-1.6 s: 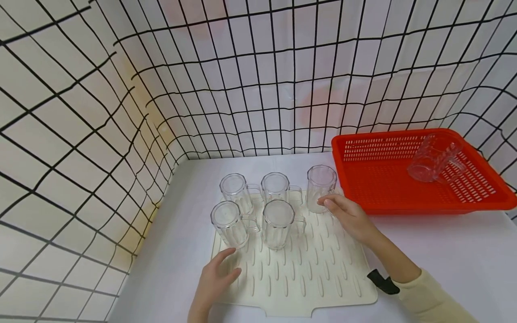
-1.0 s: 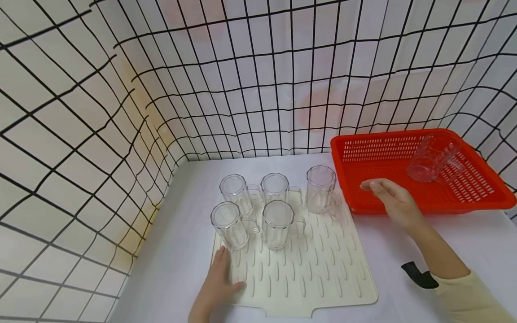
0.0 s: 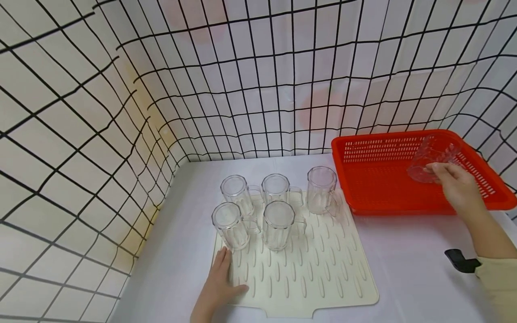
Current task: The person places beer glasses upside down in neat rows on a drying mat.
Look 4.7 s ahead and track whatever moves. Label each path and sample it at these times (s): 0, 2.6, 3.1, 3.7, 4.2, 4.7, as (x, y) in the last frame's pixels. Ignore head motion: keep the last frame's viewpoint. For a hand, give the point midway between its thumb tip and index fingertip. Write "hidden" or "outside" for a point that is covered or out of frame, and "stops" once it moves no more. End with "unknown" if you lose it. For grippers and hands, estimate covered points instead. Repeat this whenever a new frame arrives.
clear beer glass with handle: (431, 160) hidden hidden (431, 161) (424, 157) (414, 153)

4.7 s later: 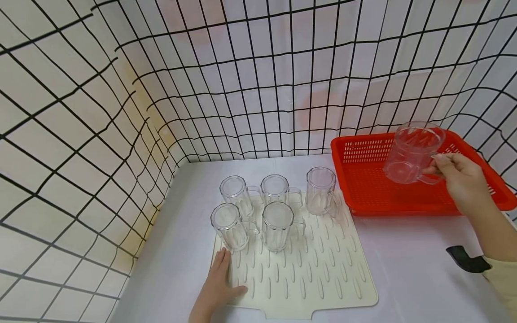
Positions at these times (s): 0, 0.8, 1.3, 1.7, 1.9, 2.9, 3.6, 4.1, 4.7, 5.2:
clear beer glass with handle: (413, 153) (391, 163) (373, 173) (358, 182) (351, 189) (332, 199) (334, 201) (333, 203) (330, 210) (320, 234)
right hand: (433, 158) (417, 172) (399, 185) (387, 195) (380, 200) (363, 208) (365, 211) (364, 213) (362, 220) (356, 245)

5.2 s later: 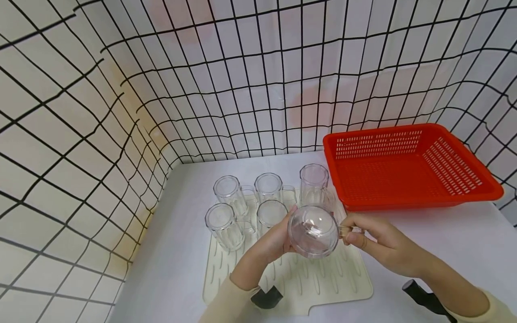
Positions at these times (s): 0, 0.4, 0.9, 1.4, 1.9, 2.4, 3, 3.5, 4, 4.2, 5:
clear beer glass with handle: (313, 231) (315, 239) (314, 247) (314, 251) (317, 252) (318, 253) (323, 260) (321, 258) (316, 252) (316, 251) (315, 243)
left hand: (312, 213) (312, 212) (315, 215) (317, 219) (319, 218) (318, 223) (320, 223) (318, 228) stops
right hand: (348, 240) (345, 248) (345, 262) (344, 266) (351, 251) (357, 229) (360, 223) (358, 224) (355, 221) (354, 220) (344, 237)

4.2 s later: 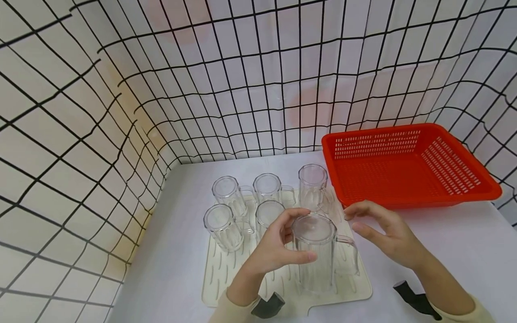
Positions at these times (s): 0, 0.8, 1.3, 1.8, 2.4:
clear beer glass with handle: (315, 251) (314, 243) (316, 236) (318, 233) hidden
right hand: (353, 220) (342, 238) (344, 235) (343, 231) unknown

